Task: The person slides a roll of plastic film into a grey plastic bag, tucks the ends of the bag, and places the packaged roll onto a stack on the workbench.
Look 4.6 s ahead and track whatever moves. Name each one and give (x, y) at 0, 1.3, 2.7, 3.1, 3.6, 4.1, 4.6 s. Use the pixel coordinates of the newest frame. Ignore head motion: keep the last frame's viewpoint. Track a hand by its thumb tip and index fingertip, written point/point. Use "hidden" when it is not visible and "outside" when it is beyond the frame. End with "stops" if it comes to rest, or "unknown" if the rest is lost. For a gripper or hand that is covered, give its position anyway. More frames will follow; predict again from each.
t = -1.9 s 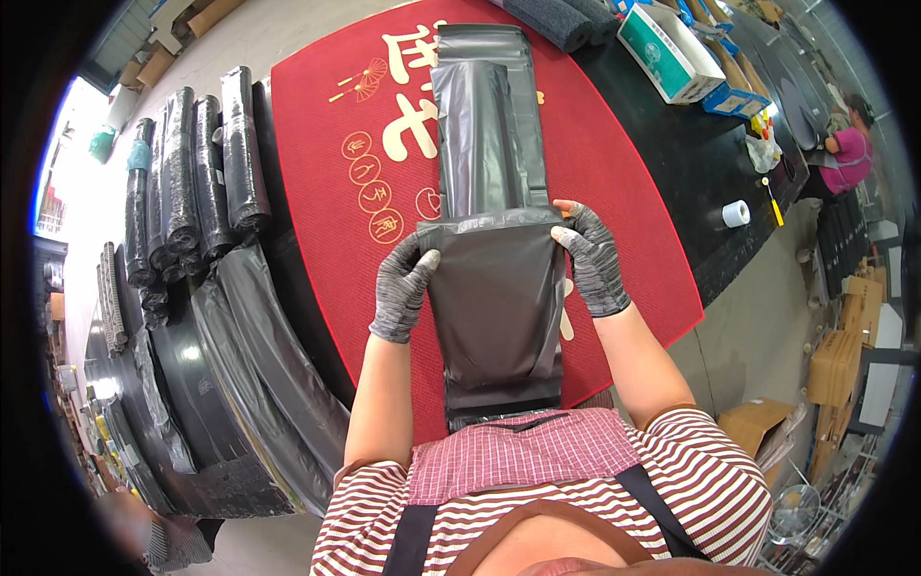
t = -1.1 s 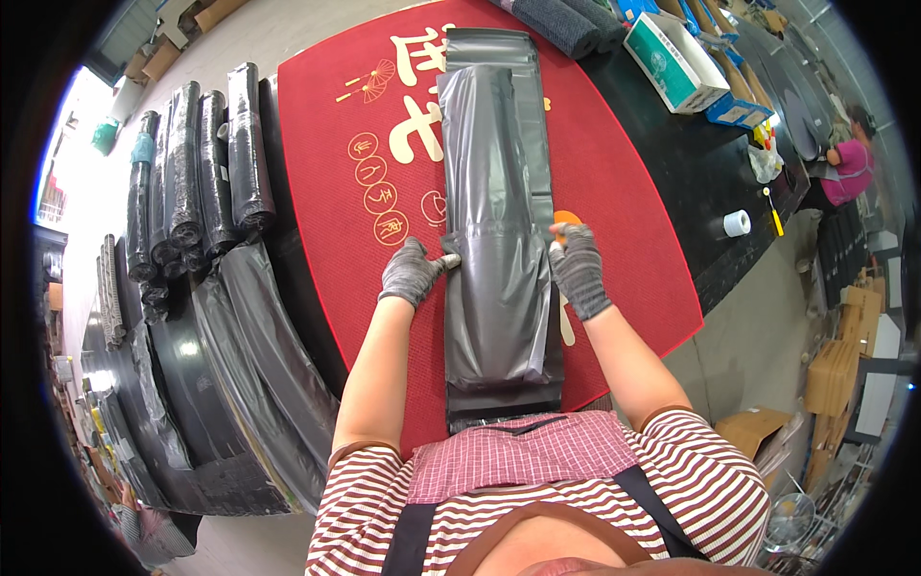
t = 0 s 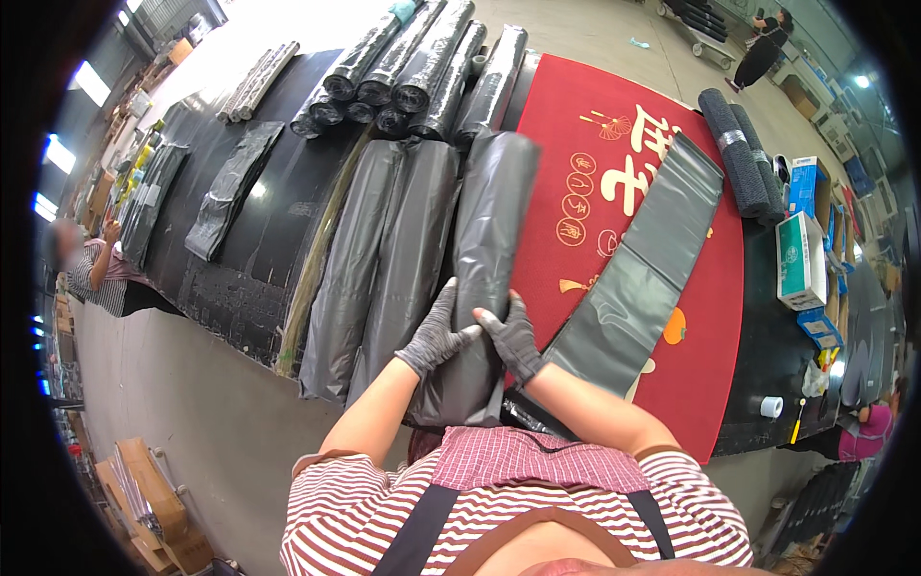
roll packed in grey bag: (482, 274) (455, 258) stops
black film-wrapped roll: (492, 84) (479, 85) (677, 417) (654, 442) (550, 493) (543, 506) (542, 529)
grey plastic bag: (645, 281) (645, 281) (613, 284) (618, 283) (633, 282) (641, 278) (637, 274)
left hand: (478, 332)/(452, 280) (503, 141)/(475, 116) (540, 355)/(541, 323) (542, 400)/(556, 384) (559, 393)/(563, 390) (580, 389)/(582, 382) (547, 389)/(549, 375)
right hand: (480, 311)/(509, 293) (578, 365)/(584, 355) (656, 429)/(687, 415) (640, 448)/(675, 428) (503, 539)/(560, 514) (507, 541)/(563, 517) (534, 551)/(553, 509)

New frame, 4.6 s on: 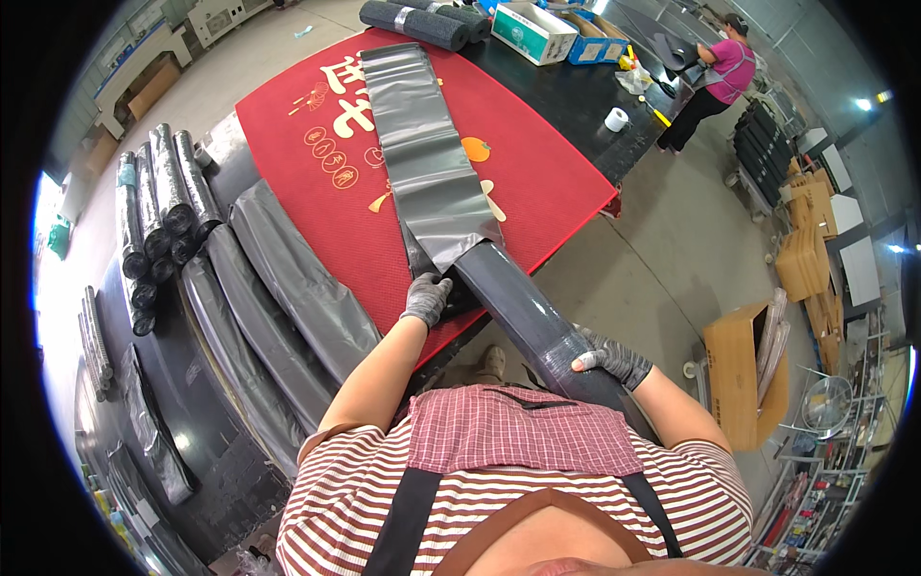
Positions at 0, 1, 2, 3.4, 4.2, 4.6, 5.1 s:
black film-wrapped roll: (547, 338) (541, 328) (536, 328) (511, 305) (481, 233) hidden hidden
grey plastic bag: (427, 158) (428, 159) (424, 155) (436, 193) (451, 185) (441, 181) (446, 179)
left hand: (449, 279)/(441, 273) (474, 289)/(443, 255) (504, 256)/(501, 240) (498, 341)/(489, 334) (493, 338)/(487, 332) (511, 304)/(507, 273) (517, 322)/(521, 292)
right hand: (579, 365)/(553, 333) (565, 368)/(555, 320) (534, 342)/(532, 330) (568, 354)/(545, 352) (540, 303)/(531, 295) (512, 313)/(509, 306) (510, 308)/(504, 310)

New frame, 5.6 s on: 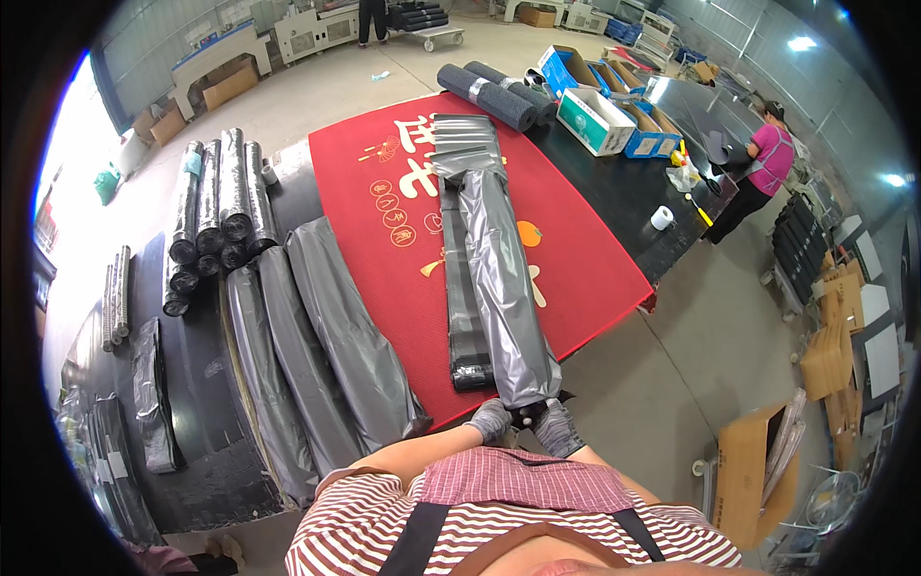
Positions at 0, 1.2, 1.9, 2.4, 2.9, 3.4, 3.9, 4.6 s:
grey plastic bag: (497, 266) (507, 270) (534, 244) (533, 257) (517, 236) (516, 223) (498, 220) (530, 209)
left hand: (522, 424)/(518, 417) (540, 432)/(529, 430) (606, 419)/(609, 415) (589, 426)/(596, 424) (503, 222)/(500, 214) (505, 173)/(491, 162) (477, 182)/(473, 188) (509, 227)/(519, 202)
right hand: (543, 397)/(530, 395) (536, 379)/(537, 366) (597, 391)/(602, 384) (596, 319)/(609, 305) (557, 321)/(562, 283) (556, 332)/(566, 297) (524, 334)/(525, 305) (591, 171)/(582, 174)

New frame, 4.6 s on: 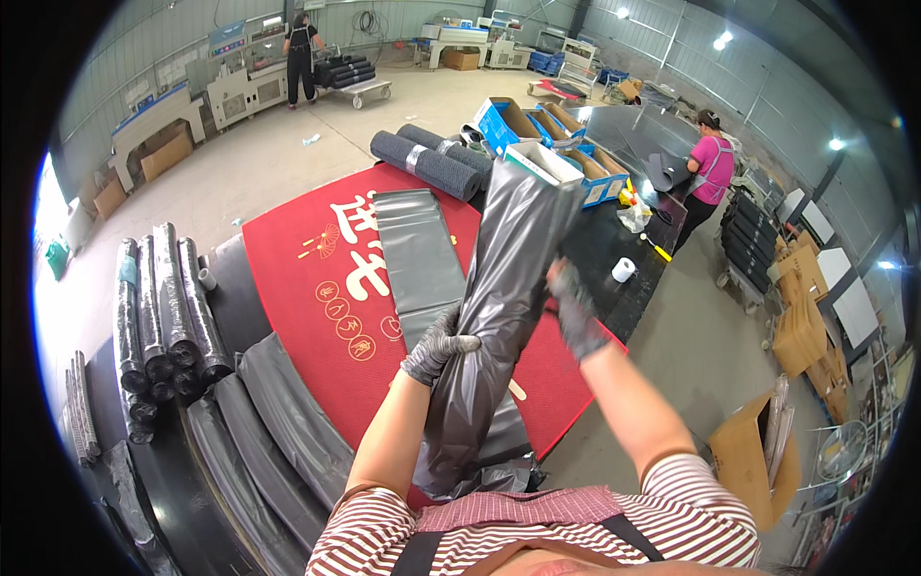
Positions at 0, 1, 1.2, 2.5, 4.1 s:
black film-wrapped roll: hidden hidden hidden (435, 380) (400, 428)
grey plastic bag: (497, 317) (360, 313) (334, 378) hidden (463, 575)
left hand: (478, 344)/(479, 304) (397, 439)/(281, 275) (400, 412)/(312, 283) (449, 405)/(405, 378) outside/(436, 575)

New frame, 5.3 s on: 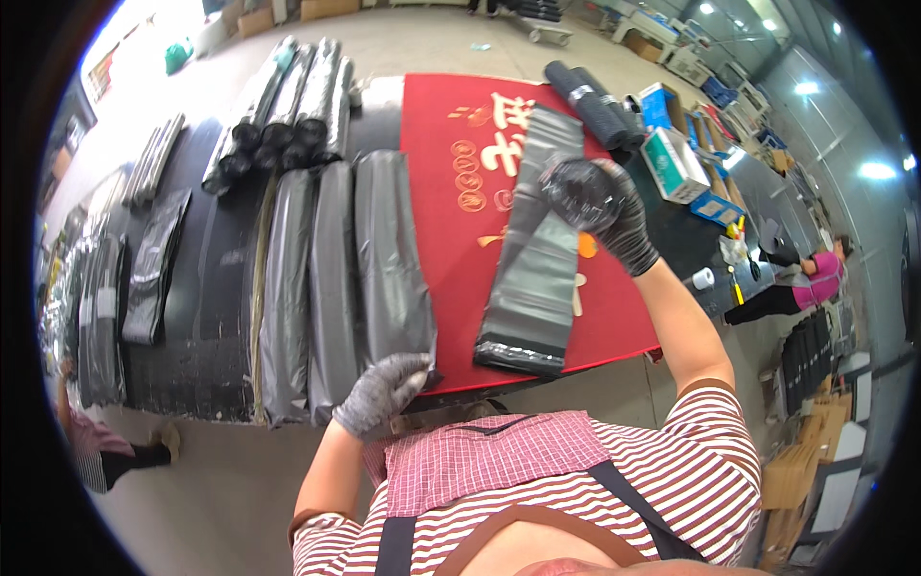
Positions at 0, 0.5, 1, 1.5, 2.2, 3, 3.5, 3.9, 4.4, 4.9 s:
black film-wrapped roll: (578, 194) (674, 291) (616, 372) (547, 395) (563, 423) (560, 416) (562, 406) (557, 424) (549, 379) hidden
grey plastic bag: (537, 252) (537, 252) (544, 246) (543, 234) (557, 233) (566, 229) (563, 239) (551, 272) (556, 275) (547, 275)
left hand: (424, 381)/(426, 361) (670, 312)/(660, 263) (526, 329)/(529, 307) (528, 310)/(541, 307) (531, 328)/(537, 317) (549, 352)/(560, 306) (530, 337)/(531, 301) (518, 395)/(514, 391) (519, 412)/(514, 409) (506, 423)/(493, 418)
right hand: (590, 185)/(574, 163) (703, 286)/(701, 222) (590, 440)/(608, 396) (525, 484)/(560, 444) (568, 484)/(561, 442) (544, 454)/(567, 417) (545, 447)/(563, 416) (554, 414)/(563, 404) (564, 408)/(556, 395) (541, 409)/(534, 399)

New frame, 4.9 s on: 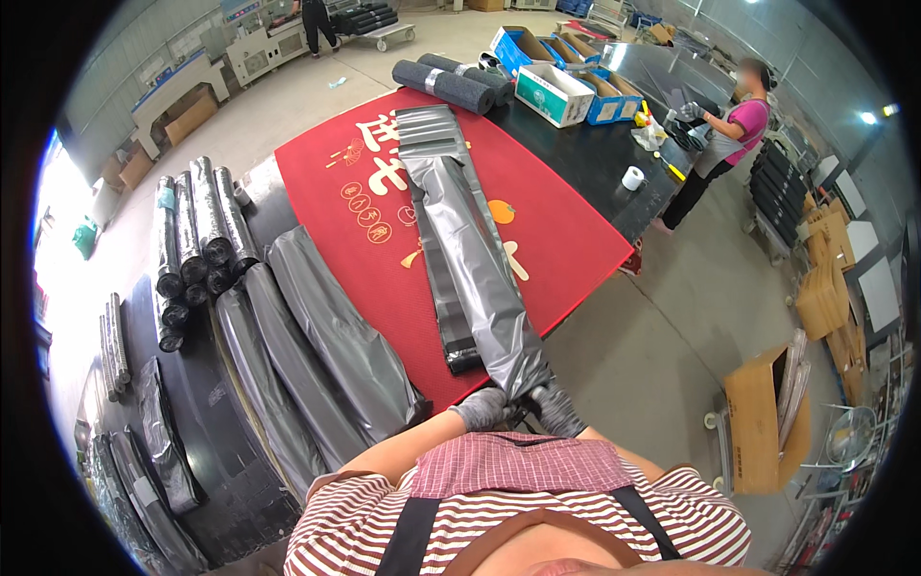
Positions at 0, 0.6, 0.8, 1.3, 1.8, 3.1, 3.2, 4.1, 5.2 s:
grey plastic bag: (472, 259) (470, 249) (475, 273) (455, 282) (461, 292) (423, 356) (426, 352) (452, 388) (462, 402)
left hand: (516, 407)/(504, 409) (513, 414)/(508, 414) (496, 424)/(491, 425) (478, 420)/(473, 422) (477, 432)/(480, 430) (495, 445)/(496, 446) (494, 443)/(495, 442) (491, 486)/(489, 487) (505, 499)/(506, 501)
right hand: (536, 380)/(526, 374) (486, 314)/(486, 308) (531, 403)/(536, 393) (508, 385)/(517, 383) (543, 383)/(547, 381) (485, 387)/(490, 373) (506, 410)/(507, 388) (554, 439)/(553, 440) (509, 515)/(509, 508)

